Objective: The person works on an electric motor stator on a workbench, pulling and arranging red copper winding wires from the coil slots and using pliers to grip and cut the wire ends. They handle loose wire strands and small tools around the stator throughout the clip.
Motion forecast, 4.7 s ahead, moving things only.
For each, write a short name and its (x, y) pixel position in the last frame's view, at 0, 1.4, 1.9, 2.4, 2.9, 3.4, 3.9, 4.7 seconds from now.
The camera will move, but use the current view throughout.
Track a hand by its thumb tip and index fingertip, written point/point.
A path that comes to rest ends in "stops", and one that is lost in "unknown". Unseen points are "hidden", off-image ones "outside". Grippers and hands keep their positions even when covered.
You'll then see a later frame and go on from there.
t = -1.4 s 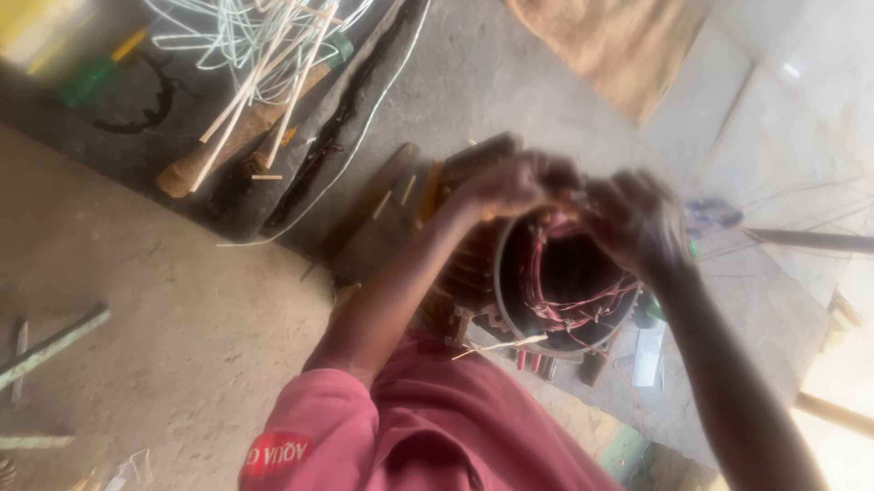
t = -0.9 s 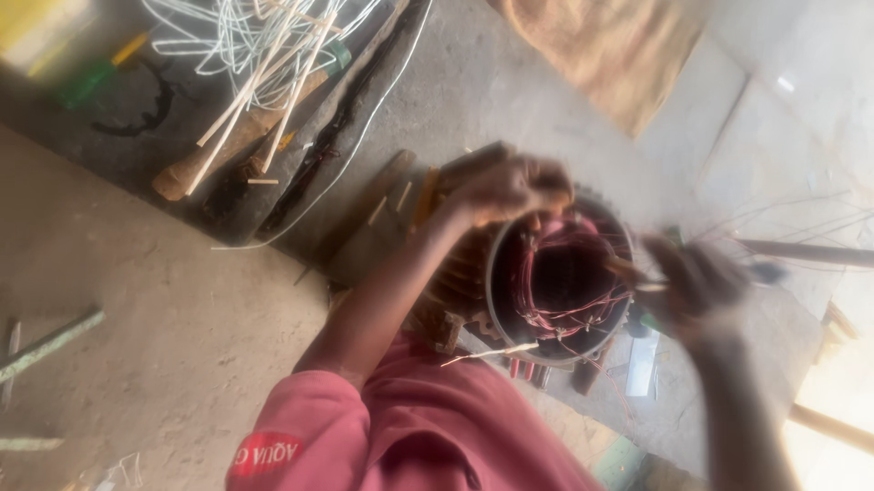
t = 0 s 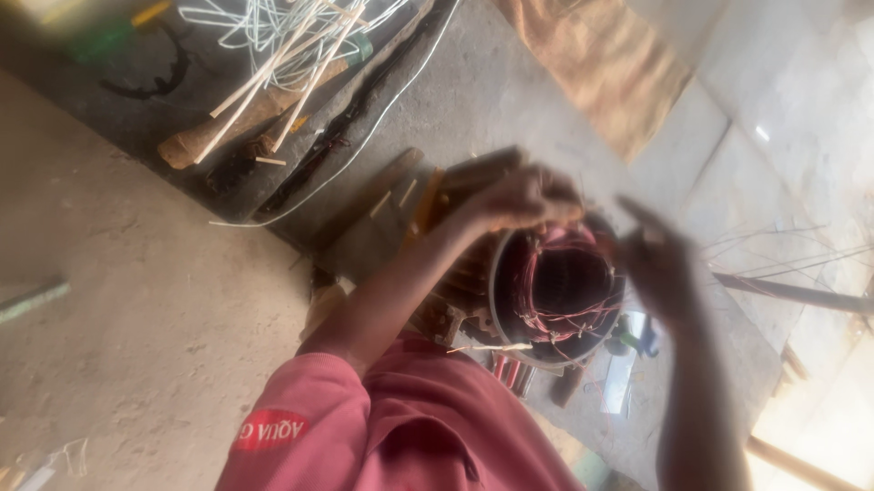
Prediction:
blue-handled scissors: (645, 300) (732, 192) (748, 169) (626, 252) (658, 303) (580, 343) (547, 345) (681, 242)
left hand: (580, 215)/(576, 222) (574, 231)/(577, 232) (579, 230)/(580, 231) (582, 216)/(580, 218) (580, 214)/(579, 216) (578, 224)/(573, 221) (563, 227)/(562, 233) (581, 220)/(582, 224)
right hand: (617, 237)/(627, 200) (615, 271)/(651, 237) (632, 260)/(683, 236) (630, 255)/(625, 251) (629, 246)/(632, 227) (628, 257)/(632, 237) (554, 288)/(575, 238) (585, 226)/(579, 200)

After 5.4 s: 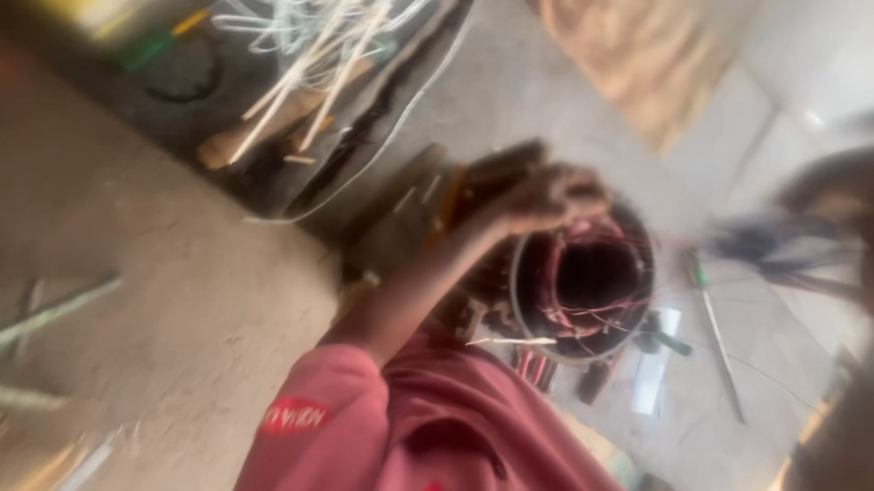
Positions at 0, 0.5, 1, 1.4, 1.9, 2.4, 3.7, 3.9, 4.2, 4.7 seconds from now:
blue-handled scissors: (744, 239) (698, 202) (748, 177) (754, 192) (658, 295) (822, 327) (649, 231) (664, 214) (651, 223) (667, 248)
left hand: (604, 208)/(601, 212) (599, 216)/(603, 216) (596, 224)/(602, 225) (601, 221)/(603, 221) (598, 211)/(602, 213) (607, 202)/(607, 207) (610, 202)/(610, 204) (608, 202)/(608, 204) (607, 214)/(607, 211) (609, 202)/(610, 206)
right hand: (728, 212)/(710, 200) (610, 251)/(656, 229) (641, 263)/(697, 225) (637, 262)/(690, 231) (643, 231)/(640, 231) (788, 302)/(843, 310) (617, 190)/(647, 173) (626, 194)/(674, 173) (627, 204)/(639, 166) (628, 208)/(645, 184)

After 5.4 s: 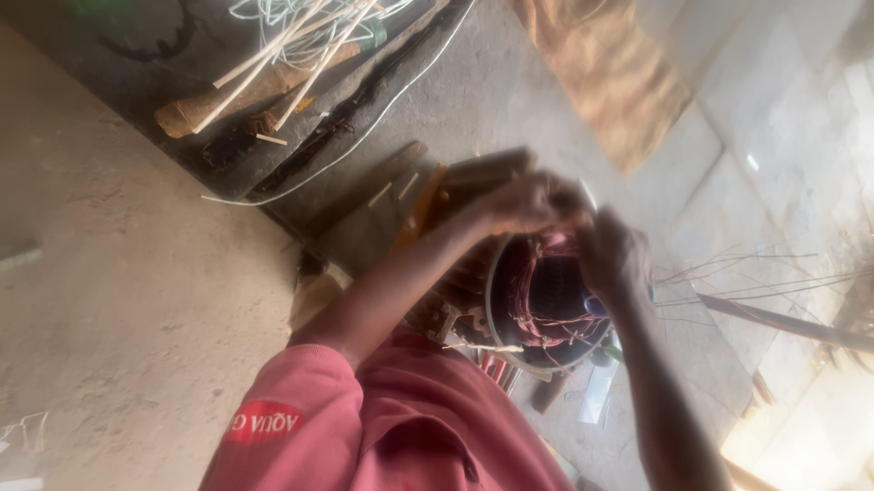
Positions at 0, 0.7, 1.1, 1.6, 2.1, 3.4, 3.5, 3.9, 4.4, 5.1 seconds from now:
blue-handled scissors: (595, 266) (701, 225) (696, 178) (704, 245) (736, 340) (531, 365) (529, 370) (537, 376) stops
white-sleeved copper lead wire: hidden hidden hidden hidden hidden (528, 204) (519, 193) (513, 193) hidden hidden
left hand: (583, 222)/(584, 225) (576, 233)/(576, 236) (576, 239)/(580, 240) (580, 231)/(580, 232) (579, 220)/(579, 227) (536, 178)/(519, 183) (522, 165)/(513, 168) (523, 190)/(516, 185) (547, 224)/(544, 217) (557, 229)/(548, 229)
right hand: (587, 221)/(596, 237) (605, 268)/(669, 262) (612, 275)/(645, 250) (667, 241)/(647, 247) (732, 285)/(740, 289) (514, 337)/(537, 327) (510, 342)/(526, 334) (492, 394)/(486, 385) (538, 212)/(526, 224) (651, 304)/(597, 296)

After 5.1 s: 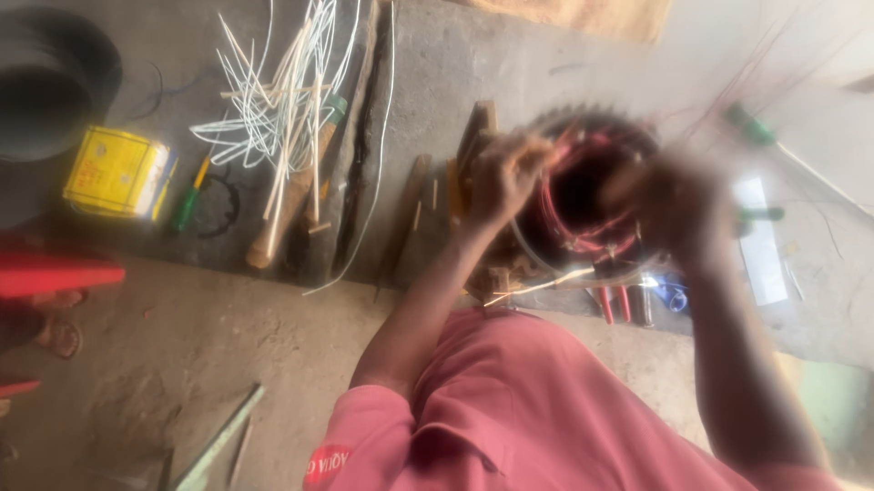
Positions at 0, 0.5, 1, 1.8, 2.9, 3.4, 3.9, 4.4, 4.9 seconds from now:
white-sleeved copper lead wire: (546, 284) (581, 242) (585, 249) hidden (580, 211) (579, 211) (592, 211) (594, 211) (580, 219)
left hand: (559, 147)/(555, 151) (542, 138)/(548, 142) (550, 166)/(557, 175) (556, 168)/(557, 172) (580, 166)/(588, 156) (596, 155)/(628, 123) (602, 149)/(621, 121) (601, 145)/(612, 107) (597, 152)/(597, 137)
right hand: (685, 154)/(627, 182) (560, 177)/(557, 180) (553, 179)/(552, 177) (556, 175)/(553, 177) (586, 150)/(599, 147) (616, 125)/(620, 129) (628, 148)/(624, 157) (618, 124)/(626, 128) (593, 150)/(592, 149)

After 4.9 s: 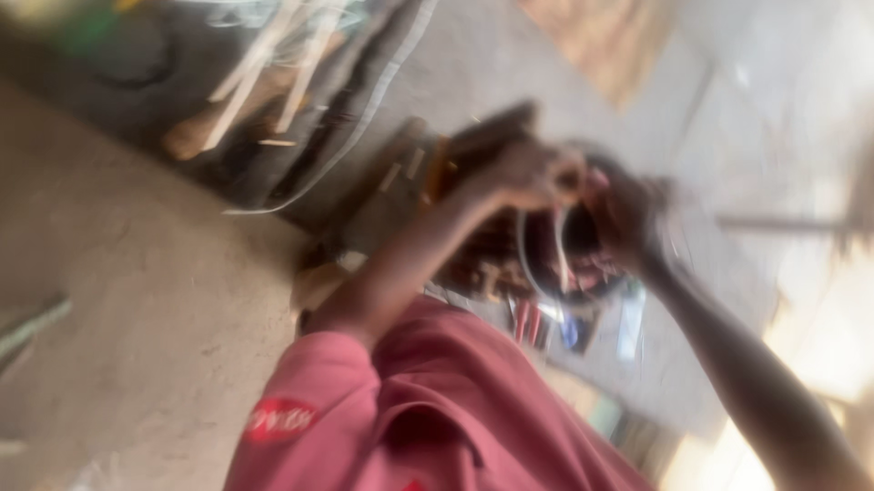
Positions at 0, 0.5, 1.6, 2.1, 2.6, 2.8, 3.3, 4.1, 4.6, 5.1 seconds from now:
red-handled pliers: (526, 319) (526, 319) (526, 319) (565, 328) (616, 339) (607, 347) (582, 318) (581, 306) (575, 333) (579, 314)
white-sleeved copper lead wire: (560, 245) (529, 250) (516, 239) (501, 208) (516, 252) (516, 267) (529, 279) (530, 282) (534, 283) (535, 291)
white-sleeved copper lead wire: hidden hidden hidden hidden hidden (540, 180) (552, 200) (555, 196) (558, 200) (560, 203)
left hand: (593, 194)/(593, 180) (541, 198)/(537, 195) (553, 156)/(547, 155) (539, 121)/(524, 105) (530, 170)/(527, 190) (533, 206)/(526, 222) (554, 227)/(540, 237) (558, 228)/(544, 237) (563, 224)/(550, 235) (565, 234)/(551, 243)
right hand: (581, 190)/(578, 188) (585, 386)/(586, 381) (522, 337)/(526, 308) unknown

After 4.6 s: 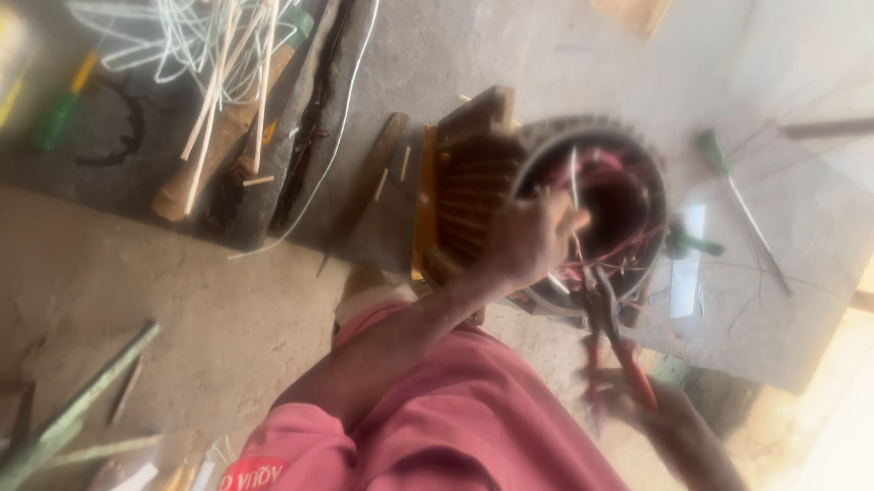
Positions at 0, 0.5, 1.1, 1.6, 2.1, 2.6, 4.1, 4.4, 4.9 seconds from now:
red-handled pliers: (608, 334) (609, 319) (625, 336) (619, 321) (657, 365) (603, 327) (610, 350) (620, 327) (599, 333)
right hand: (603, 388)/(596, 362) (603, 367)/(609, 335) (621, 385)/(636, 338) (616, 358)/(623, 328) (649, 413)/(649, 381) (580, 368)/(577, 350) (601, 389)/(597, 369) (609, 384)/(621, 342) (591, 360)/(587, 338)

